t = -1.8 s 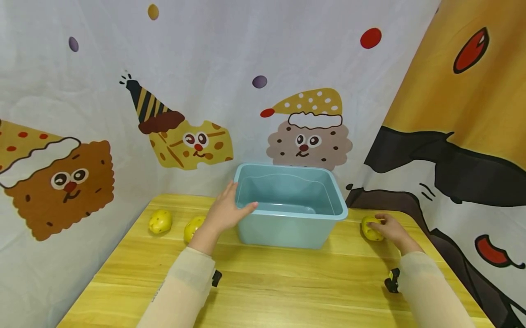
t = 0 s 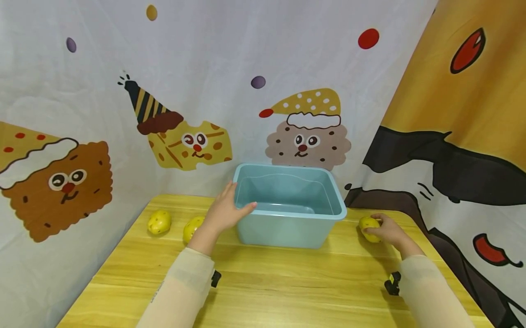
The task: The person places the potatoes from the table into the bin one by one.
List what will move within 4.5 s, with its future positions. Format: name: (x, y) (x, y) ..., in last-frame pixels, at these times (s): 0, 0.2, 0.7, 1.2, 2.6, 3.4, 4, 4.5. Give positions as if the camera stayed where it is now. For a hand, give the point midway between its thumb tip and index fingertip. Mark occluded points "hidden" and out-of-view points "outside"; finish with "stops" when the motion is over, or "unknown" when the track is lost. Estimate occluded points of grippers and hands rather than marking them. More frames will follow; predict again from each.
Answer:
yellow potato: (371, 229) (372, 230) (373, 231) (375, 233) (379, 230) (381, 222) (382, 215) (382, 210)
right hand: (371, 224) (372, 225) (374, 226) (374, 227) (378, 225) (378, 216) (379, 209) (377, 204)

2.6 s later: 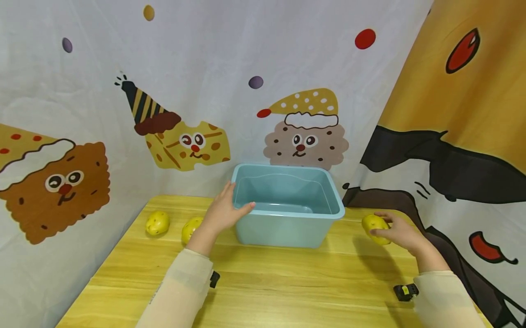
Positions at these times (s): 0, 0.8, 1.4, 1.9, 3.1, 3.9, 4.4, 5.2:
yellow potato: (376, 229) (379, 221) (379, 214) (379, 209) (367, 190) (350, 182) (342, 180) (330, 178)
right hand: (376, 224) (376, 215) (376, 208) (375, 203) (362, 184) (344, 177) (335, 177) (325, 175)

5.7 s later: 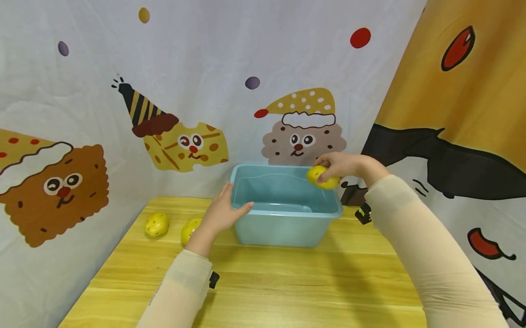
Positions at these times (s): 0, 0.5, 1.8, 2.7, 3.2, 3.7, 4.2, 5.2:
yellow potato: (323, 178) (319, 183) (317, 193) (258, 203) stops
right hand: (317, 175) (313, 182) (309, 193) (307, 191) (306, 193) (307, 194) (310, 197) (318, 201)

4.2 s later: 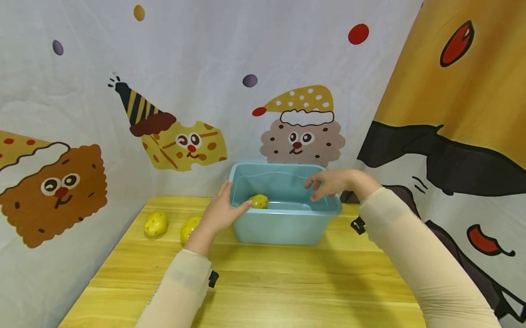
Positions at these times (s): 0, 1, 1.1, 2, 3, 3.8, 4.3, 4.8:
right hand: (309, 195) (317, 199) (318, 199) (325, 199) (326, 193) stops

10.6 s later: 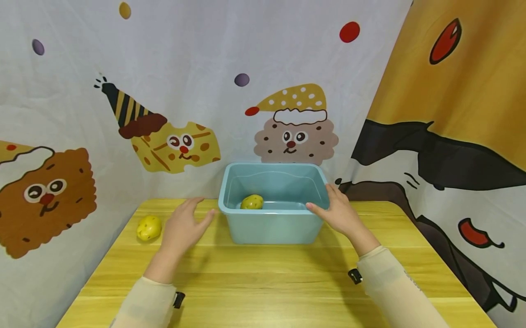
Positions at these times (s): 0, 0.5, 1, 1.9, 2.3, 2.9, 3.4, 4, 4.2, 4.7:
left hand: (209, 205) (200, 210) (192, 214) (189, 225) stops

